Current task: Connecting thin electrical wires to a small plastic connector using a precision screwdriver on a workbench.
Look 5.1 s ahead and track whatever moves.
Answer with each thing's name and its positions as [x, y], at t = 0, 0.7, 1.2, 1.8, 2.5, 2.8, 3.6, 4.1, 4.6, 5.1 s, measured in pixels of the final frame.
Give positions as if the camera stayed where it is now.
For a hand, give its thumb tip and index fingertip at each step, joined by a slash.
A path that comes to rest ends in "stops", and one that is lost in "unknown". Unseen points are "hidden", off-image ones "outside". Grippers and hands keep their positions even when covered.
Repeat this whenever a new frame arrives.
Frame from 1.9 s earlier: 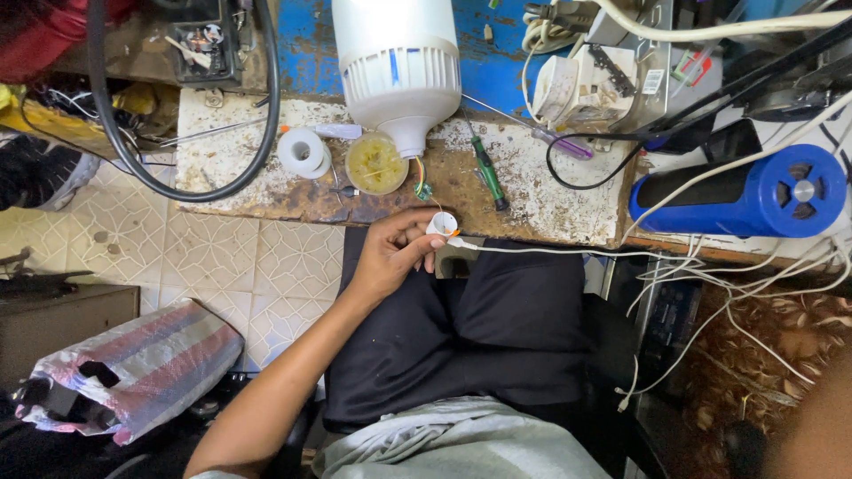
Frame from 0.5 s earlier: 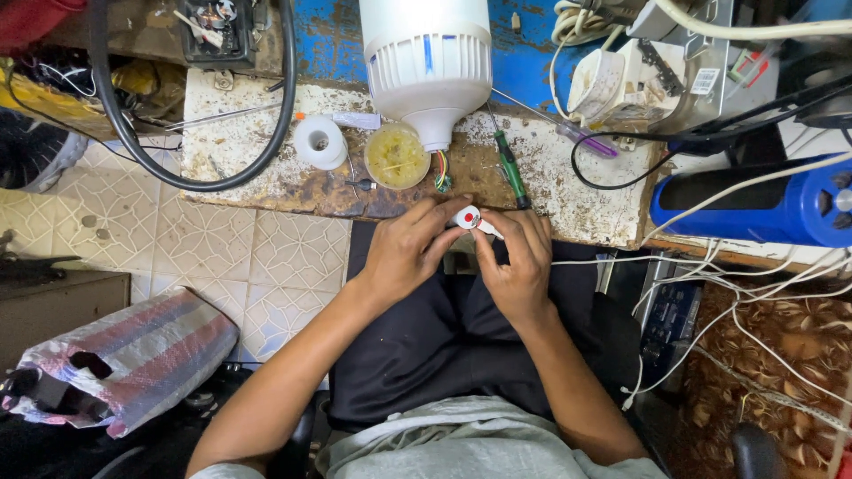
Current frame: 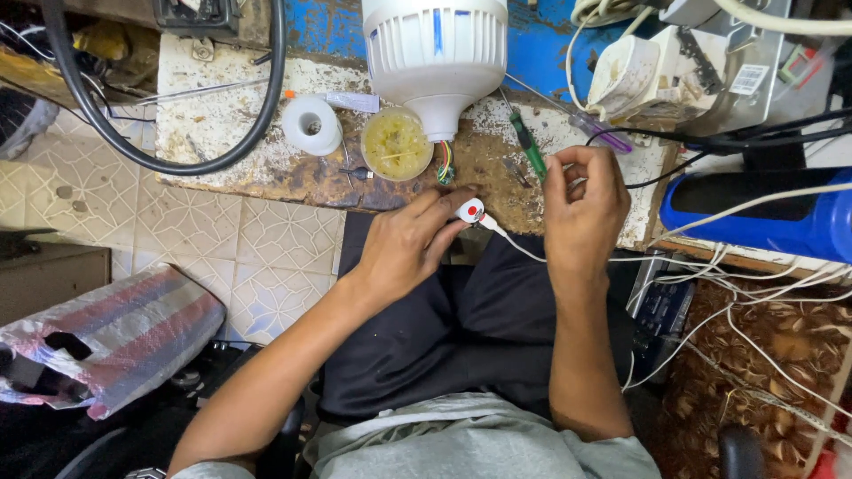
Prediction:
green and black precision screwdriver: [527, 144] [581, 213] [558, 221] [542, 223] [547, 223] [545, 222] [544, 223] [572, 209] [582, 209] [590, 221]
white USB charging cable: [535, 257] [536, 253] [533, 252] [532, 254] [531, 258] [527, 259] [533, 261] [537, 256] [550, 253] [560, 256]
left hand: [466, 224]/[476, 194] [461, 222]/[471, 188] [461, 221]/[470, 187] [459, 218]/[471, 188] [459, 218]/[472, 186] [459, 220]/[471, 189] [461, 220]/[470, 185] [462, 221]/[465, 178] [479, 223]/[495, 186] [516, 197]/[520, 180]
right hand: [549, 164]/[558, 161] [608, 214]/[614, 208] [584, 221]/[591, 219] [547, 225]/[551, 220] [545, 239]/[547, 211] [540, 241]/[551, 212] [555, 221]/[558, 207] [587, 209]/[592, 199] [620, 220]/[611, 212] [636, 236]/[619, 227]

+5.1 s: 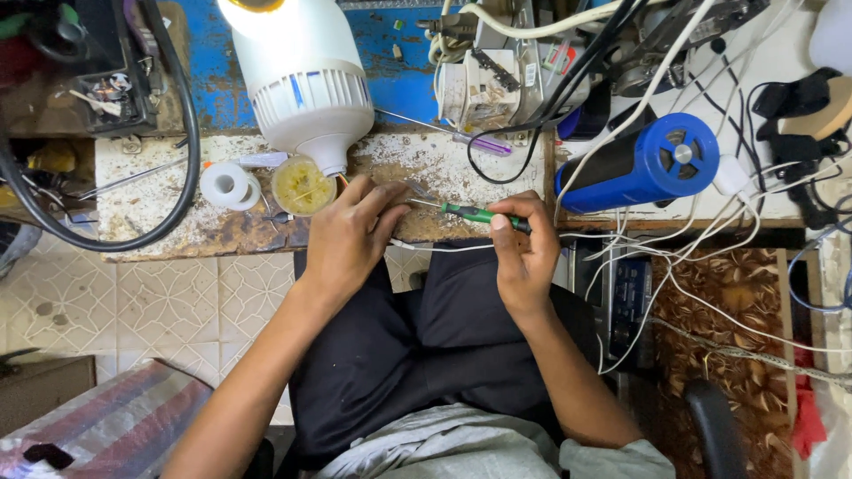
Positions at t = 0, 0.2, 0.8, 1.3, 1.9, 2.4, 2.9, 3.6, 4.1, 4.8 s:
green and black precision screwdriver: [474, 213] [468, 205] [464, 188] stops
white USB charging cable: [459, 249] [449, 249] [430, 238] [455, 248] [435, 254] [437, 248] [437, 242] stops
left hand: [408, 207]/[408, 192] [403, 198]/[401, 196] [384, 219]/[388, 206] [373, 235]/[389, 217] [380, 236]/[385, 210] [380, 236]/[385, 210] [378, 235]/[385, 207] [387, 248]/[370, 208] [380, 237]/[376, 208] [379, 234]/[374, 205]
right hand: [504, 214]/[492, 211] [495, 205]/[485, 201] [468, 196]/[468, 185] [388, 246]/[398, 232] [390, 231]/[394, 223] [393, 232]/[396, 226] [393, 233]/[394, 224] [383, 248]/[392, 236] [378, 243]/[378, 229] [380, 241]/[379, 226]

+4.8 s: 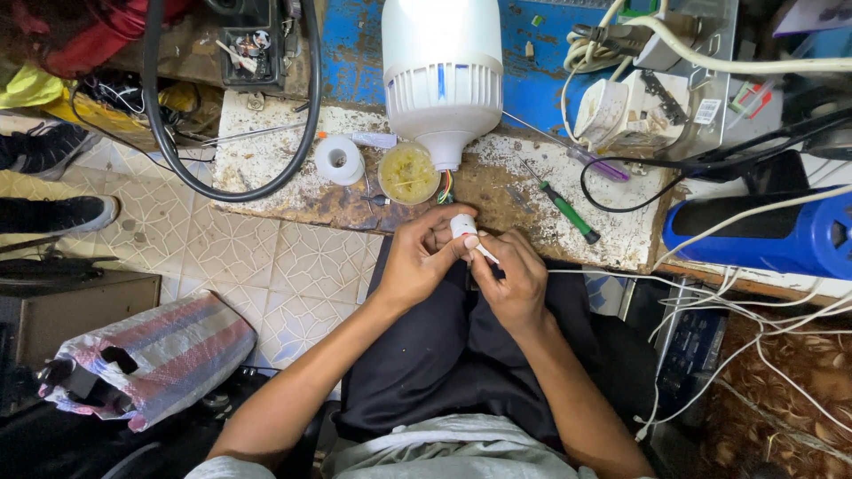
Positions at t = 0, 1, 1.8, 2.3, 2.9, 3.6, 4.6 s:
small white plastic connector cap with orange tab: [463, 228] [462, 228] [462, 226] [459, 221] [455, 224] [456, 217] [455, 212]
green and black precision screwdriver: [567, 210] [567, 210] [567, 210] [569, 203] [542, 276] [516, 282] [498, 271]
white USB charging cable: [559, 271] [560, 267] [563, 278] [534, 313] stops
left hand: [474, 239]/[473, 209] [473, 239]/[474, 209] [474, 234]/[474, 207] [460, 227]/[476, 197] [455, 223]/[469, 200] [463, 215]/[467, 198] [465, 213]/[464, 193]
right hand: [473, 246]/[477, 232] [473, 246]/[475, 235] [477, 246]/[481, 236] [575, 213]/[589, 204] [556, 293]/[556, 275] [532, 294]/[526, 282] [513, 302]/[503, 279]

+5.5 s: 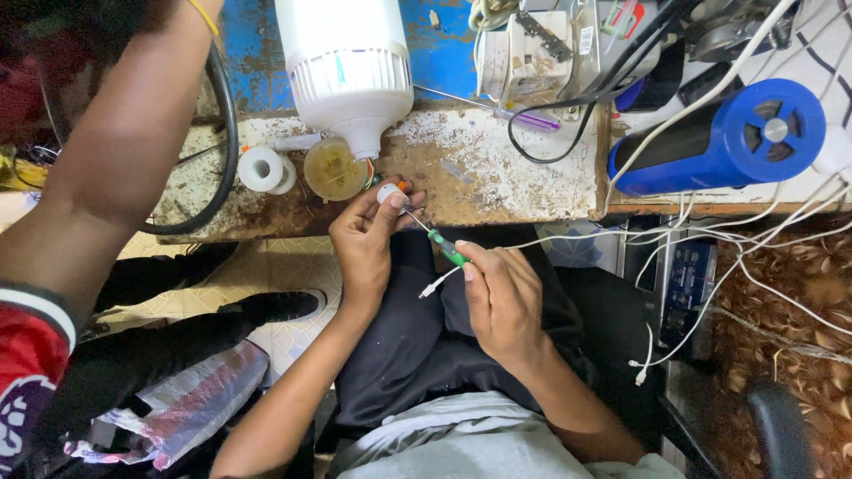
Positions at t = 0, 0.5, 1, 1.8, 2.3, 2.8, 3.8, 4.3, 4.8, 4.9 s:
green and black precision screwdriver: [449, 249] [459, 247] [461, 245] [498, 216] [492, 194] [489, 194] [508, 198] stops
right hand: [465, 272]/[454, 242] [469, 268]/[459, 239] [469, 262]/[471, 234] [508, 228]/[506, 216] [504, 201]/[499, 194] [500, 192]/[493, 184] [399, 215]/[403, 194] [404, 214]/[400, 204] stops

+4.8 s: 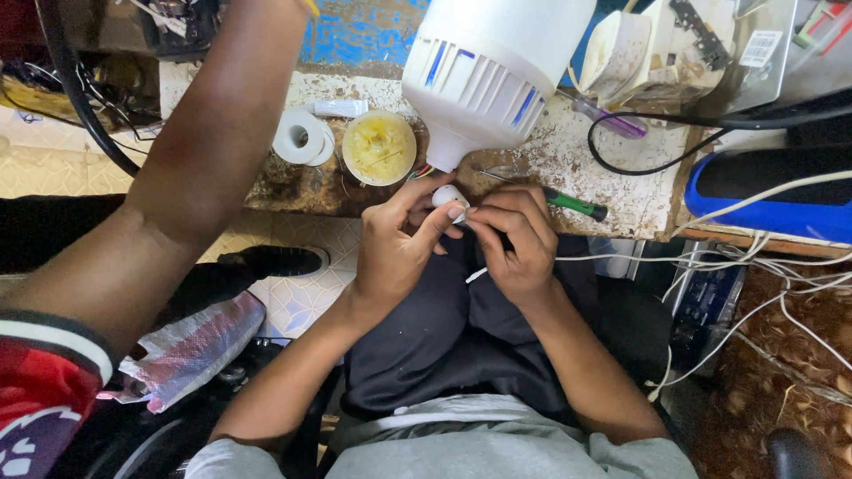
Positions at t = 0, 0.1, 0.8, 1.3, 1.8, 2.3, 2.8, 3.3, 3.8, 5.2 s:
tiny circuit board with thin wires: hidden hidden [464, 214] [457, 232] [444, 237] [445, 235] [445, 239] [440, 238] [444, 241] [449, 240]
left hand: [459, 208]/[453, 176] [460, 211]/[450, 175] [454, 218]/[437, 180] [450, 251]/[455, 241] [439, 241]/[445, 233] [436, 236]/[443, 229] [432, 238]/[442, 231] [438, 244]/[441, 231] [442, 246]/[443, 233] [443, 242]/[451, 232]
right hand: [468, 215]/[468, 208] [470, 215]/[469, 209] [472, 216]/[469, 212] [460, 221]/[457, 219] [445, 232]/[443, 230] [459, 219]/[448, 218] [446, 237]/[448, 233] [446, 232]/[444, 236] [450, 236]/[442, 232] [464, 301]/[463, 299]

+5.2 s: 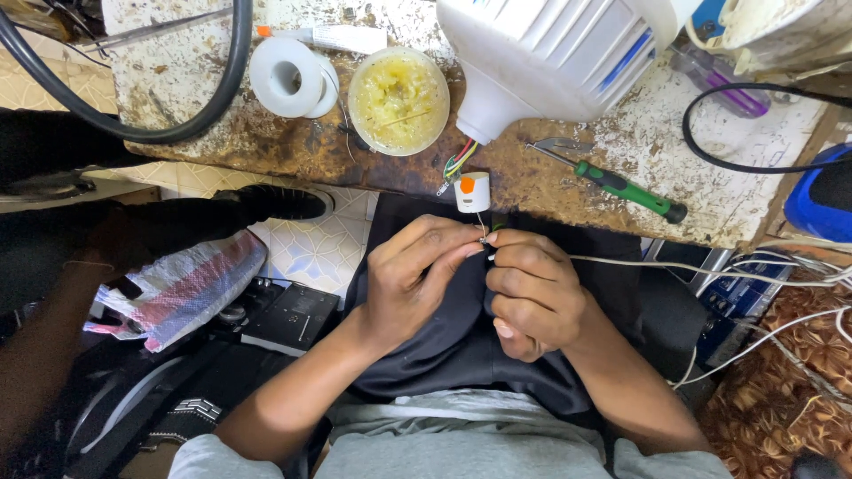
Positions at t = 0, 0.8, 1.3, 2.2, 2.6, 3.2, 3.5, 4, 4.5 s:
small white plastic connector cap with orange tab: [473, 192] [473, 192] [473, 192] [473, 192] [473, 192] [473, 192] [473, 192] [473, 192] [455, 173]
tiny circuit board with thin wires: [485, 239] [477, 237] [478, 242] [478, 238] [478, 239] [478, 235] [461, 237] [459, 220] [460, 220]
left hand: [476, 242]/[489, 231] [467, 239]/[481, 230] [467, 240]/[482, 230] [469, 243]/[479, 225] [469, 240]/[479, 226] [465, 235]/[479, 224] [445, 231]/[459, 224] [446, 219]/[459, 213] [446, 219]/[460, 214]
right hand: [497, 322]/[493, 310] [508, 293]/[500, 270] [482, 238]/[483, 230] [488, 229]/[484, 233] [486, 226]/[486, 237] [507, 266]/[498, 253] [481, 238]/[459, 230] [470, 210]/[462, 210] [474, 205]/[468, 215]

